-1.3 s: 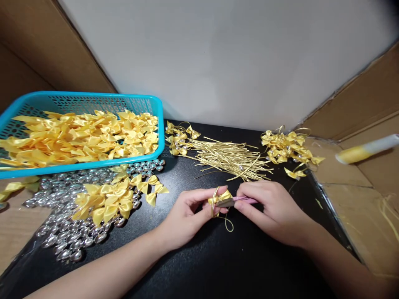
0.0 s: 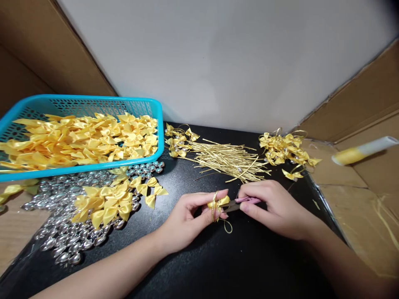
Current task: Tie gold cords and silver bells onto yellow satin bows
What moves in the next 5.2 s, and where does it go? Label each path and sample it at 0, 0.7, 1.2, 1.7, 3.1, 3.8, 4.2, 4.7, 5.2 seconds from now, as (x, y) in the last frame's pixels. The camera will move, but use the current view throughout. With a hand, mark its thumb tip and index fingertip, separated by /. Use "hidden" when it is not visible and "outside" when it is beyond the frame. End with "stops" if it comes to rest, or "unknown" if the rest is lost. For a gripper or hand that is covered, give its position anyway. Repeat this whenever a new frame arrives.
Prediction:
yellow satin bow: (219, 203) (221, 214) (221, 206) (221, 198) (215, 195) (205, 186) (213, 193) (216, 194) (213, 190)
pink thread snips: (241, 203) (241, 210) (253, 176) (249, 166) (254, 169) stops
gold twist tie: (214, 204) (215, 214) (216, 205) (213, 198) (203, 234) (236, 253) (236, 249) (252, 251) (249, 245)
thin gold cord: (228, 225) (229, 228) (229, 226) (229, 225) (221, 217) (211, 212) (214, 216) (224, 229) (224, 228)
left hand: (223, 212)/(229, 193) (225, 226)/(235, 204) (224, 215)/(230, 191) (222, 202)/(226, 190) (211, 200)/(212, 204) (206, 189)/(200, 189) (213, 205)/(222, 202) (218, 205)/(223, 209) (217, 201)/(218, 206)
right hand: (237, 204)/(245, 211) (237, 212)/(243, 217) (249, 182)/(246, 182) (245, 168)/(244, 165) (221, 225)/(223, 217) (216, 219)/(220, 242) (216, 215)/(219, 239) (225, 214)/(238, 239) (226, 213)/(240, 237)

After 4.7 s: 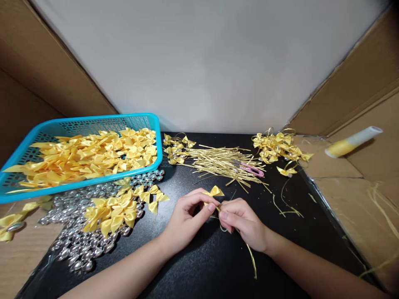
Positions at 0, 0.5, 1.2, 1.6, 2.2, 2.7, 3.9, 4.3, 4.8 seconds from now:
yellow satin bow: (213, 195) (210, 192) (213, 195) (219, 201) (214, 195) (211, 193) (216, 203) (214, 205) (214, 200)
gold twist tie: (247, 245) (245, 239) (237, 210) (230, 199) (241, 175) (284, 236) hidden hidden hidden
thin gold cord: (222, 227) (222, 226) (224, 220) (224, 222) (224, 215) (223, 218) stops
left hand: (215, 205)/(220, 209) (214, 201)/(216, 206) (220, 212)/(223, 207) (226, 219)/(225, 219) (220, 212)/(223, 211) (211, 202)/(212, 195) (212, 205)/(211, 198) (212, 205)/(211, 199) (208, 200)/(209, 194)
right hand: (220, 212)/(236, 236) (221, 211)/(237, 234) (239, 176)/(232, 184) (236, 180)/(224, 182) (253, 162)/(247, 173) (231, 198)/(227, 185) (229, 191)/(228, 197) (222, 203)/(221, 210) (227, 196)/(226, 187)

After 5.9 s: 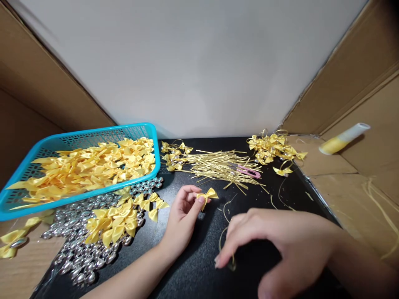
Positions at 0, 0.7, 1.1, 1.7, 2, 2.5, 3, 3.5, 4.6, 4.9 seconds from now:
yellow satin bow: (207, 196) (213, 208) (214, 206) (216, 210) (213, 207) (214, 206) (212, 209) (224, 217) (227, 221) (227, 224)
thin gold cord: (223, 241) (214, 250) stops
left hand: (205, 196)/(199, 192) (208, 213)/(209, 214) (207, 211)/(207, 209) (208, 215)/(208, 206) (212, 210)/(213, 221) (210, 211)/(214, 217) (211, 212)/(215, 221) (216, 220)/(220, 221) (218, 231)/(224, 232) (218, 234)/(223, 236)
right hand: outside/(224, 276) (217, 207)/(221, 213) (222, 203)/(220, 203) (224, 210)/(221, 212) (223, 210)/(225, 215) (219, 208)/(220, 213) (220, 209)/(221, 215) (227, 207)/(225, 211) (251, 176)/(260, 188) (234, 213)/(228, 216)

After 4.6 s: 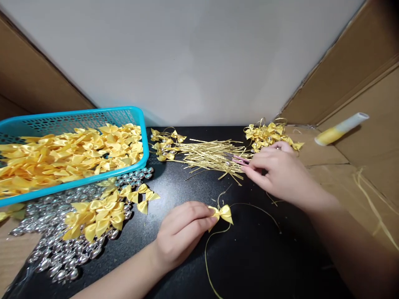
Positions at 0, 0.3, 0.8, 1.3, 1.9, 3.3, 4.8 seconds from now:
yellow satin bow: (221, 213) (221, 216) (222, 218) (218, 218) (217, 215) (209, 206) (210, 213)
left hand: (211, 224)/(218, 224) (211, 226)/(216, 228) (211, 233)/(218, 234) (213, 230)/(217, 233) (212, 225)/(215, 232) (201, 206)/(204, 220) (209, 219)/(211, 221)
right hand: (247, 166)/(256, 179) (228, 204)/(223, 208) (224, 200)/(226, 210) (223, 217)/(224, 221) (223, 204)/(225, 211) (220, 199)/(215, 201) (219, 204)/(216, 213)

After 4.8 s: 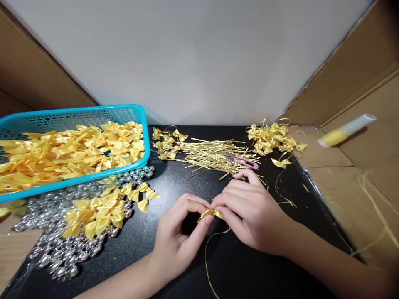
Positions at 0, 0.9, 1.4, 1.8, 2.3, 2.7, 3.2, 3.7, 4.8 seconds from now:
yellow satin bow: (211, 213) (209, 203) (206, 204) (205, 201) (205, 203) (206, 202) (209, 205) (210, 209) (211, 211)
left hand: (210, 219)/(211, 221) (204, 204)/(197, 204) (204, 206)/(199, 207) (201, 202)/(196, 203) (203, 207)/(199, 206) (203, 203)/(195, 203) (203, 205)/(198, 202) (202, 208)/(204, 206) (204, 217)/(210, 214)

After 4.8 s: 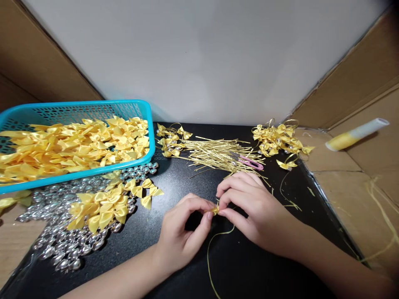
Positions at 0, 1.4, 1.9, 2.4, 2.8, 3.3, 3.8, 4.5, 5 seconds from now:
yellow satin bow: (215, 210) (215, 204) (218, 203) (215, 202) (214, 206) (216, 210) stops
pink thread snips: (249, 162) (249, 162) (249, 162) (247, 156) (269, 173) (240, 216) (237, 215) (234, 213) (257, 188)
left hand: (207, 216)/(215, 214) (217, 210)/(211, 202) (219, 211)/(225, 209) (219, 211)/(223, 204) (221, 213)/(224, 202) (222, 216)/(225, 203) (224, 220)/(228, 203) (226, 221)/(229, 204) (224, 220)/(227, 201)
right hand: (222, 207)/(225, 215) (222, 202)/(222, 202) (258, 191)/(259, 188) (247, 157)/(250, 159) (268, 178)/(263, 171) (246, 218)/(241, 213) (245, 219)/(241, 214) (241, 216)/(238, 214) (256, 192)/(257, 185)

